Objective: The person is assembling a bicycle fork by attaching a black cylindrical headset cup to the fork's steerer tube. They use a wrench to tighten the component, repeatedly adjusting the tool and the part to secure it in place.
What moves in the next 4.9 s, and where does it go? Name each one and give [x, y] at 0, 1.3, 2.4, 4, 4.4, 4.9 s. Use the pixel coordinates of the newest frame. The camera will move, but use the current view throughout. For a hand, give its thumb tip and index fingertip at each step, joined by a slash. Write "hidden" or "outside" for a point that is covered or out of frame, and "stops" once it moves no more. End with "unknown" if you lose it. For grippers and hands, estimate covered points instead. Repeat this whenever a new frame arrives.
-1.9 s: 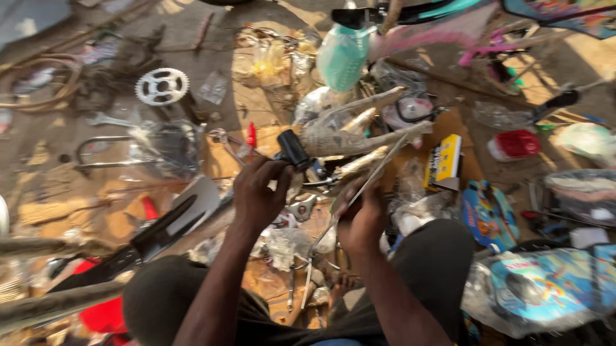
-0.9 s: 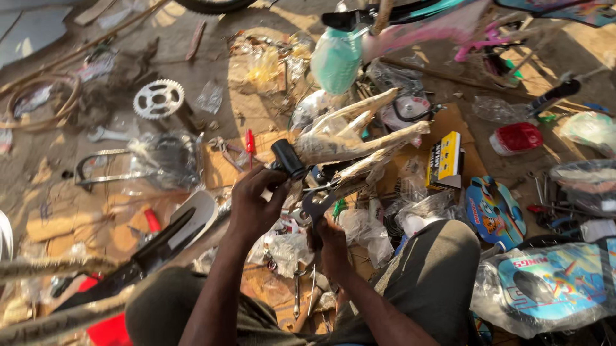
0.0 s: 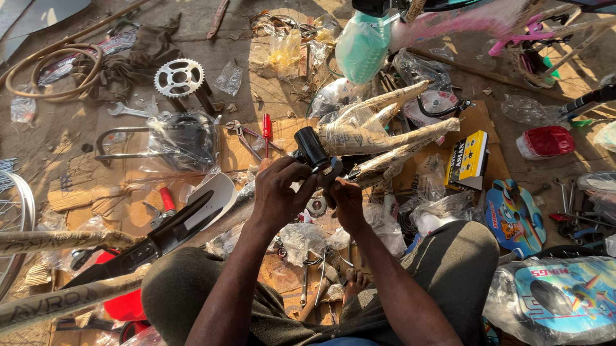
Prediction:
long flat double-ended steel wrench: [333, 187] [351, 183] [339, 189] [319, 192] [340, 184] [410, 131]
left hand: [315, 178]/[310, 176] [317, 179]/[309, 179] [319, 178]/[310, 175] [314, 176]/[307, 175] [317, 178]/[309, 176] [292, 166]/[294, 164]
right hand: [337, 182]/[323, 190] [345, 179]/[341, 192] [341, 190]/[331, 202] [320, 189]/[307, 201] [331, 188]/[325, 186] [383, 158]/[401, 160]

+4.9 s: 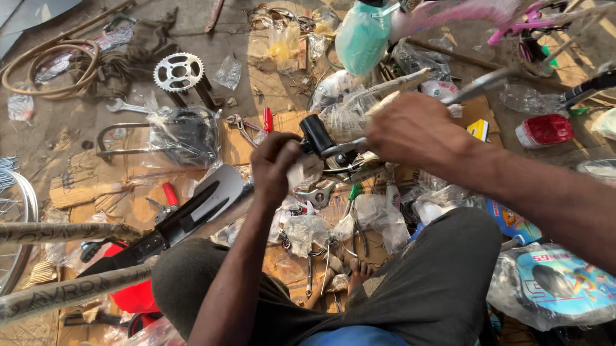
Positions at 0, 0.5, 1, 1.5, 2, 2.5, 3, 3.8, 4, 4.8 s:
long flat double-ended steel wrench: [414, 113] [341, 152] [267, 190] [322, 188] [418, 108] [265, 191] [326, 180] [422, 89] [261, 171] [336, 170]
left hand: [297, 148]/[299, 147] [491, 22]/[480, 27] [241, 204]/[230, 201] [319, 197]/[318, 197] [248, 175]/[249, 173] [305, 175]/[287, 155] [344, 168]/[343, 172] [254, 198]/[254, 196] [292, 280]/[272, 249] [353, 167]/[348, 169]
right hand: [387, 140]/[405, 142] [327, 168]/[332, 150] [284, 215]/[282, 231] [335, 187]/[309, 194] [482, 61]/[496, 41] [230, 253]/[223, 238] [337, 202]/[316, 206] [457, 52]/[471, 42] [173, 201]/[174, 166] [351, 237]/[353, 228]

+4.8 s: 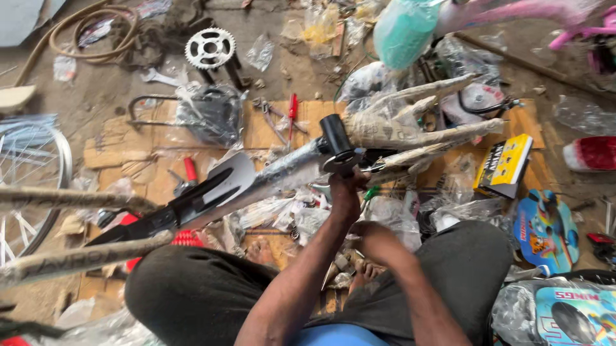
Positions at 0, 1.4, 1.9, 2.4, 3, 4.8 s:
long flat double-ended steel wrench: [344, 175] [437, 160] [422, 119] [426, 133] [310, 201] [378, 188]
left hand: [362, 174]/[356, 175] [313, 164]/[308, 159] [325, 169]/[313, 165] [323, 165]/[316, 161] [322, 167]/[310, 158] [316, 168]/[318, 160]
right hand: [351, 244]/[355, 235] [421, 156]/[412, 160] [380, 147]/[390, 132] [386, 153]/[415, 144] [289, 200]/[284, 194] [372, 188]/[369, 190]

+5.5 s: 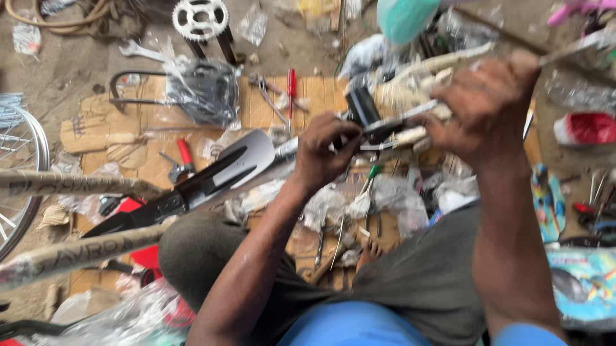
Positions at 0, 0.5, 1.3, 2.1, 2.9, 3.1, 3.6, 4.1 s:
long flat double-ended steel wrench: [472, 92] [473, 96] [476, 92] [374, 181] [469, 79] [450, 73] [450, 134] [340, 204]
left hand: [361, 142]/[356, 139] [362, 140]/[357, 137] [362, 139]/[357, 135] [354, 140]/[354, 135] [360, 141]/[354, 138] [359, 141]/[354, 138] [362, 138]/[354, 136] [370, 146]/[366, 147]
right hand: [409, 114]/[435, 97] [413, 117]/[440, 102] [415, 116]/[450, 102] [365, 188]/[362, 182] [418, 84]/[440, 100] [403, 84]/[431, 98] [405, 141]/[421, 136] [344, 175]/[332, 173]

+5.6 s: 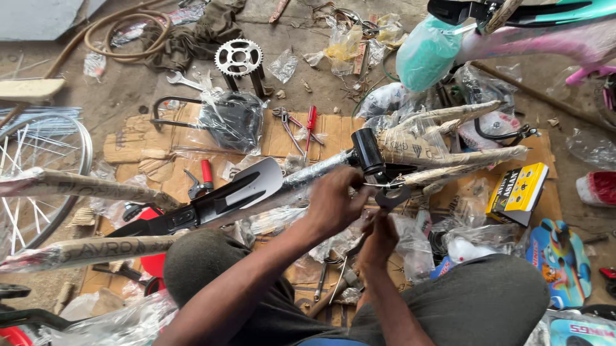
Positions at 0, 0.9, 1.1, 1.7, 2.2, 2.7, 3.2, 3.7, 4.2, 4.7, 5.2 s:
long flat double-ended steel wrench: [377, 223] [358, 210] [273, 217] [486, 168] [422, 125] [463, 123] [472, 127] [453, 121] [427, 112] [446, 172] [435, 178]
left hand: [376, 187]/[365, 184] [367, 174]/[357, 169] [365, 175]/[355, 171] [365, 179]/[360, 170] [369, 177]/[362, 171] [368, 174]/[359, 168] [371, 176]/[362, 168] [374, 176]/[360, 170] [370, 175]/[359, 170] [373, 172]/[358, 172] [372, 172]/[366, 163]
right hand: [379, 212]/[371, 216] [342, 192]/[345, 184] [308, 195]/[305, 192] [432, 171]/[448, 164] [393, 151]/[424, 157] [412, 156]/[427, 150] [412, 157]/[422, 150] [418, 144]/[430, 155] [392, 145]/[418, 156] [408, 170]/[417, 165] [399, 174]/[414, 171]

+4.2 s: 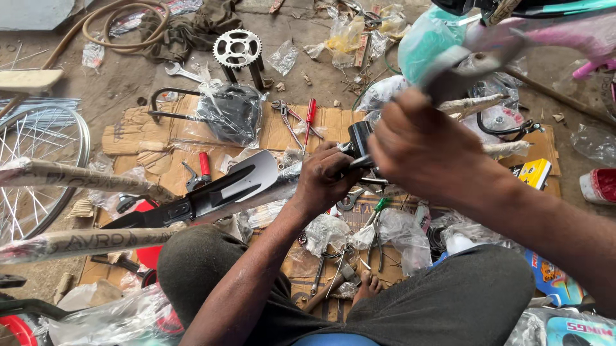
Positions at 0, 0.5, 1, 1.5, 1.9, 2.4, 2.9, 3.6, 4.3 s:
long flat double-ended steel wrench: [419, 111] [438, 171] [428, 178] [418, 179] [437, 170] [466, 152] [417, 179] [424, 175] [412, 181]
left hand: [363, 173]/[352, 168] [365, 170]/[351, 170] [364, 170]/[358, 161] [363, 169]/[360, 161] [364, 170]/[360, 160] [368, 171]/[360, 162] [366, 167]/[359, 159] [363, 167]/[364, 154] [357, 173]/[354, 155]
right hand: [383, 144]/[410, 155] [401, 169]/[410, 164] [393, 173]/[407, 170] [387, 175]/[400, 172] [391, 170]/[410, 164] [404, 162]/[425, 152] [390, 173]/[406, 170] [395, 169]/[409, 168] [391, 176]/[397, 170]

